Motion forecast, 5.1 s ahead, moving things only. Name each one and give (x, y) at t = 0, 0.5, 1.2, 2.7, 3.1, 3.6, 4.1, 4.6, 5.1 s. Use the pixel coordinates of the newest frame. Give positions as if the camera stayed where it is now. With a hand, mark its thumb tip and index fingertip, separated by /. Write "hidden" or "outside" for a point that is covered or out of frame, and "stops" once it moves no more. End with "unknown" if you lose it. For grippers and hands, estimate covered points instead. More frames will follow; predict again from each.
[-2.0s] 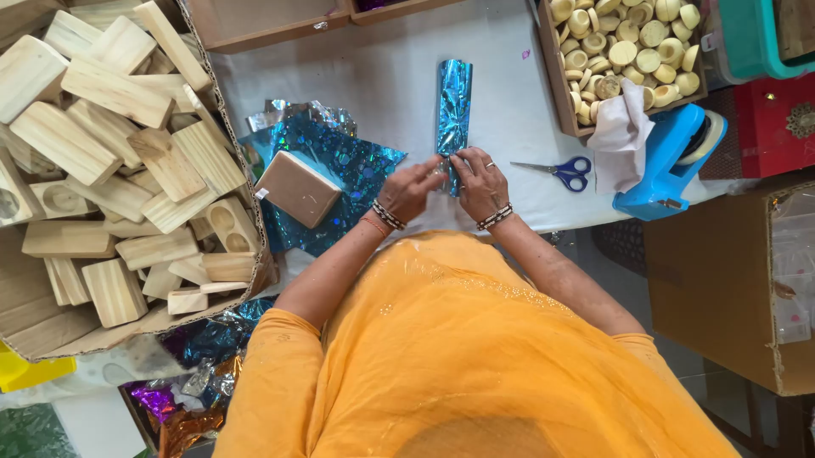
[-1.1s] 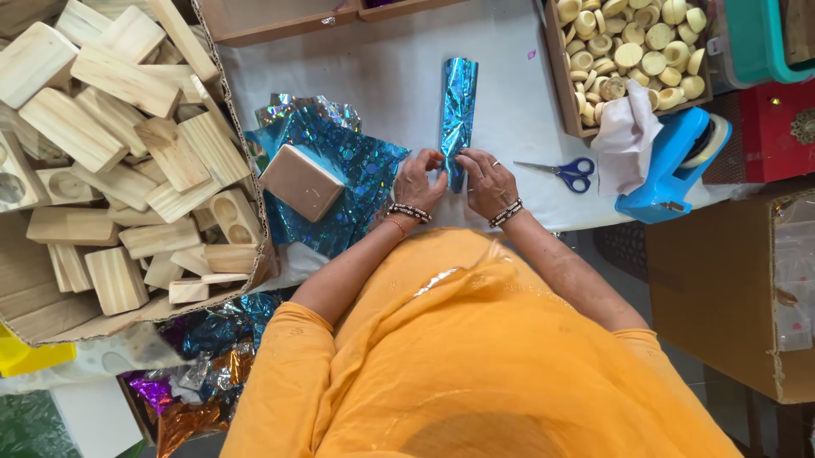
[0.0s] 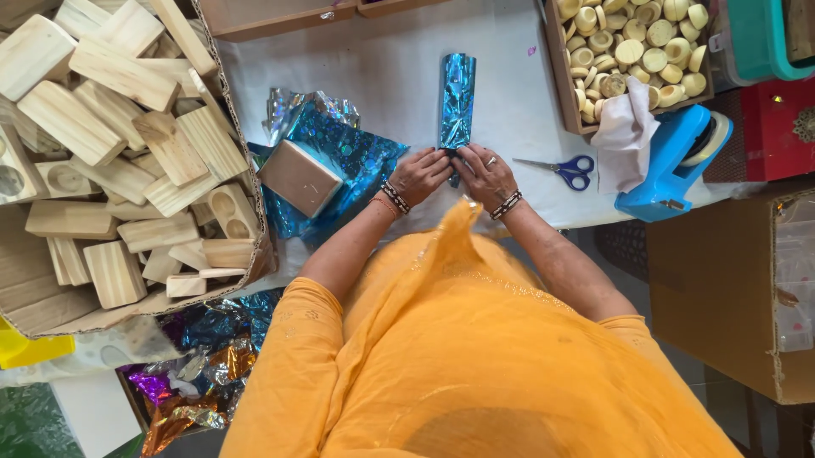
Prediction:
block wrapped in shiny blue foil: (456, 116) (454, 119) (456, 109) (453, 101) stops
left hand: (443, 173)/(450, 166) (445, 168)/(457, 162) (454, 184)/(449, 137) (449, 119)/(442, 114) (447, 118)/(434, 118) (445, 124)/(431, 117) (448, 125)/(448, 120) stops
right hand: (465, 170)/(455, 156) (468, 166)/(461, 158) (464, 150)/(462, 144) (464, 129)/(469, 123) (461, 127)/(462, 120) (463, 125)/(462, 119) (462, 128)/(461, 117) (459, 127)/(467, 123) (458, 126)/(460, 120)

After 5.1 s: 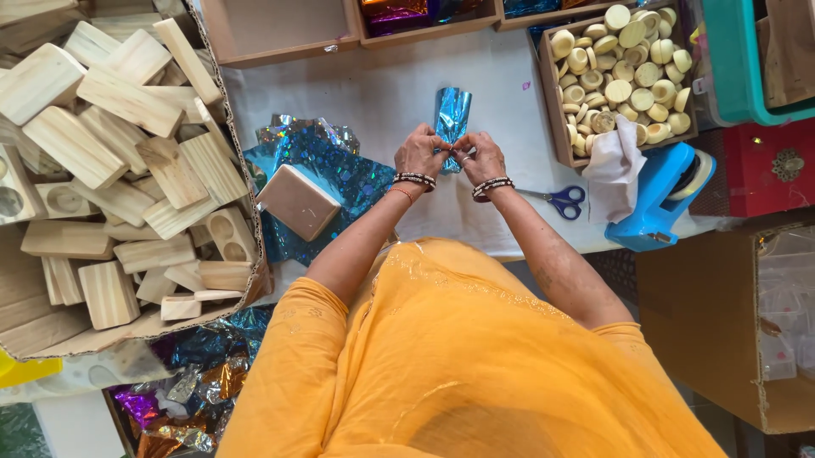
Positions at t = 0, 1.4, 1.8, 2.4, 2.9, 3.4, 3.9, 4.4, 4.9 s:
left hand: (449, 152)/(448, 147) (442, 158)/(436, 157) (439, 162)/(439, 159) (434, 163)/(432, 157) (436, 164)/(432, 166) (437, 159)/(432, 164) (436, 163)/(432, 164) (435, 164)/(434, 162) (427, 158)/(429, 153)
right hand: (456, 153)/(458, 148) (447, 158)/(462, 148) (447, 159)/(455, 155) (441, 159)/(449, 158) (446, 154)/(451, 153) (685, 212)/(689, 217) (679, 224)/(675, 230) (651, 244)/(646, 251) (618, 254)/(618, 254)

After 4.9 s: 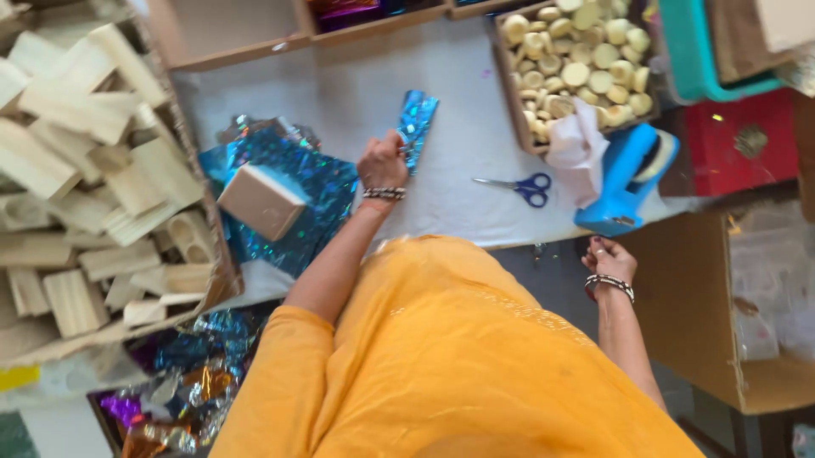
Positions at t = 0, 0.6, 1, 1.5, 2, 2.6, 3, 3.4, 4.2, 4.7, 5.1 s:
block wrapped in shiny blue foil: (414, 129) (415, 127) (417, 127) (417, 126) (417, 127) (421, 108) (452, 92) (463, 89) (426, 146) stops
left hand: (398, 149)/(399, 143) (405, 156)/(397, 151) (407, 155)/(398, 150) (408, 154)/(401, 153) (409, 156)/(402, 154) (428, 146)/(399, 116) (359, 110)/(366, 110) (378, 128)/(386, 130) (420, 163)/(418, 131) (420, 160)/(410, 126) (416, 151)/(416, 132)
right hand: (595, 235)/(595, 235) (408, 148)/(418, 152) (408, 149)/(425, 152) (413, 150)/(439, 151) (424, 146)/(430, 151) (431, 127)/(430, 126) (469, 96)/(453, 102) (479, 97)/(435, 106) (436, 163)/(430, 132) (436, 158)/(431, 125) (436, 153)/(432, 123)

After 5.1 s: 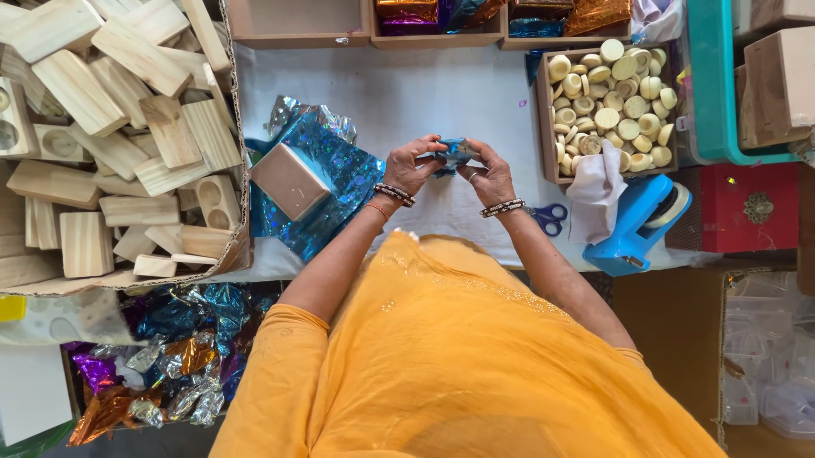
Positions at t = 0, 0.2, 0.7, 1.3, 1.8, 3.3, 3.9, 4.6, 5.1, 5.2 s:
left hand: (441, 163)/(445, 145) (445, 157)/(443, 125) (449, 152)/(452, 138) (444, 147)/(448, 124) (451, 138)/(450, 137) (453, 152)/(471, 110) (449, 146)/(452, 120) (451, 151)/(453, 144) (452, 150)/(456, 136) (458, 150)/(462, 145)
right hand: (460, 168)/(462, 139) (459, 163)/(461, 138) (461, 155)/(460, 139) (468, 153)/(469, 125) (464, 146)/(465, 137) (461, 147)/(466, 139) (466, 149)/(463, 138) (462, 151)/(459, 127) (460, 148)/(463, 131) (466, 149)/(473, 126)

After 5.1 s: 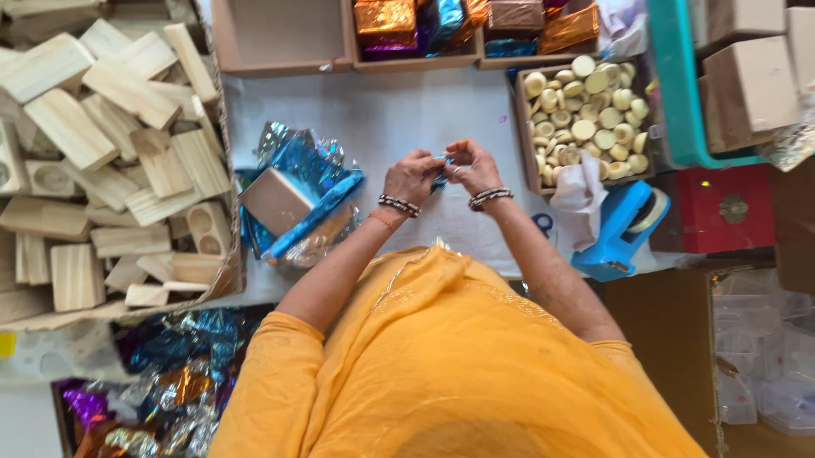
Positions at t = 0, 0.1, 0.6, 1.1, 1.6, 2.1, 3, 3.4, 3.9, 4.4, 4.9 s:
left hand: (437, 169)/(441, 156) (443, 169)/(447, 165) (446, 169)/(449, 166) (444, 169)/(448, 170) (447, 172)/(451, 171) (445, 173)/(447, 170) (436, 175)/(434, 166) (433, 172)/(437, 159) (434, 172)/(437, 165) (438, 168)/(440, 162) (442, 166)/(443, 159)
right hand: (446, 167)/(448, 150) (451, 168)/(457, 146) (548, 366)/(544, 366) (534, 373)/(534, 363) (511, 326)/(510, 326) (452, 176)/(450, 154) (443, 175)/(442, 166) (447, 177)/(441, 170) (451, 180)/(447, 165) (563, 210)/(564, 201) (639, 250)/(635, 255)

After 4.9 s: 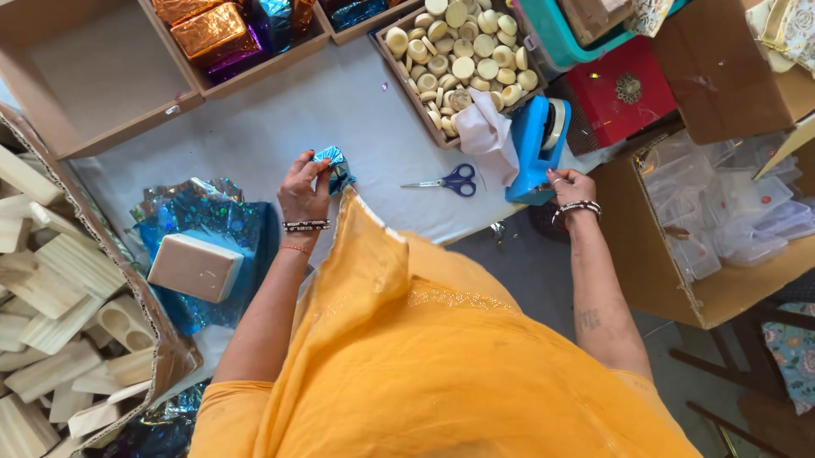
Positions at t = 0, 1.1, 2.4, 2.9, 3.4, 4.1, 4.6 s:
left hand: (328, 167)/(326, 159) (328, 173)/(326, 166) (337, 179)/(333, 176) (334, 180)/(330, 178) (337, 182)/(332, 179) (331, 177)/(331, 167) (332, 178)/(330, 167)
right hand: (550, 170)/(549, 176) (543, 222)/(543, 224) (355, 176)/(359, 186) (344, 162)/(349, 172) (342, 168)/(353, 176) (350, 177)/(356, 189) (358, 177)/(357, 176)

